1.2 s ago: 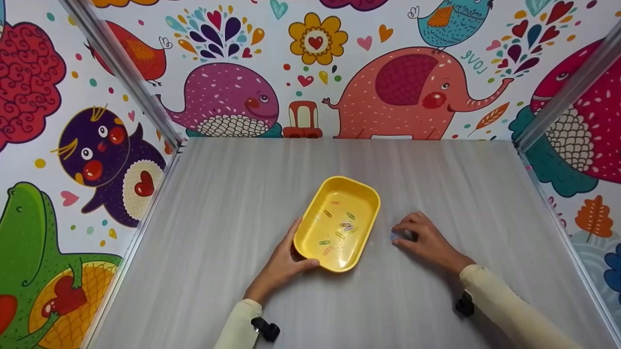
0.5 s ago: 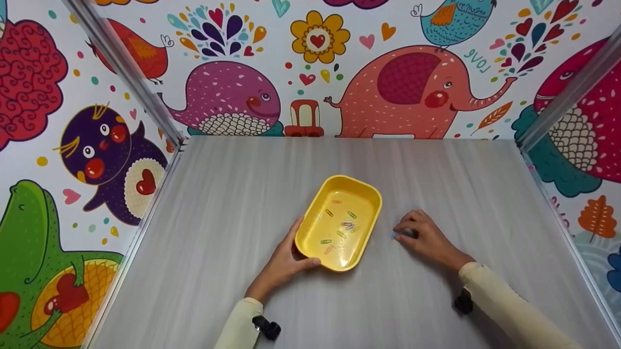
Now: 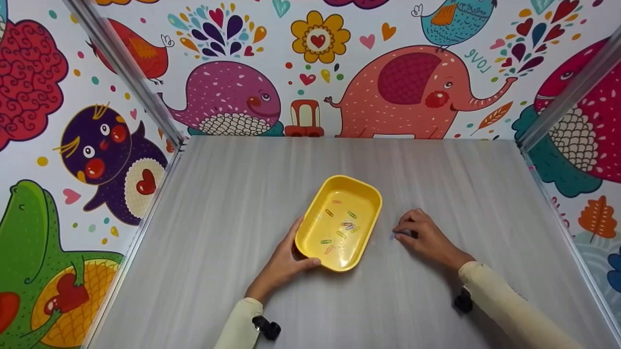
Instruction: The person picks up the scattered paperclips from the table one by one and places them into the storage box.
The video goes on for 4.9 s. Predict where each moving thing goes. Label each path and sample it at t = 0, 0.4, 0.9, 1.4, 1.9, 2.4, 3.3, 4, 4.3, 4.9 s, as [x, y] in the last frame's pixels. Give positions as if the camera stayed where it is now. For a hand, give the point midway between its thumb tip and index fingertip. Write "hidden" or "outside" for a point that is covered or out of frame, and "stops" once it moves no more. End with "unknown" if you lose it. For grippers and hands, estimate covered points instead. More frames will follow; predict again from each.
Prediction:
blue paperclip: [393, 237] [393, 237] [392, 236] [391, 237] [391, 238] [390, 236] [384, 224] [371, 218] [366, 217] [359, 217]
right hand: [394, 241] [394, 240] [395, 240] [396, 241] [398, 242] [393, 241] [386, 229] [374, 226] [369, 225] [363, 225]

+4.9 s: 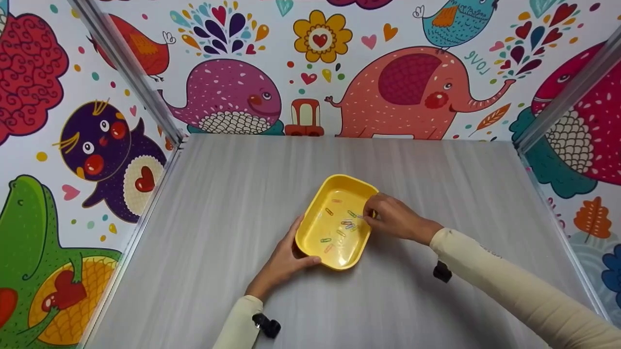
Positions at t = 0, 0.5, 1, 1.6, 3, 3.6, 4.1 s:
blue paperclip: [359, 216] [355, 216] [351, 219] [345, 221] stops
right hand: [363, 224] [358, 223] [355, 224] [347, 228] [346, 217] [368, 220] [385, 227]

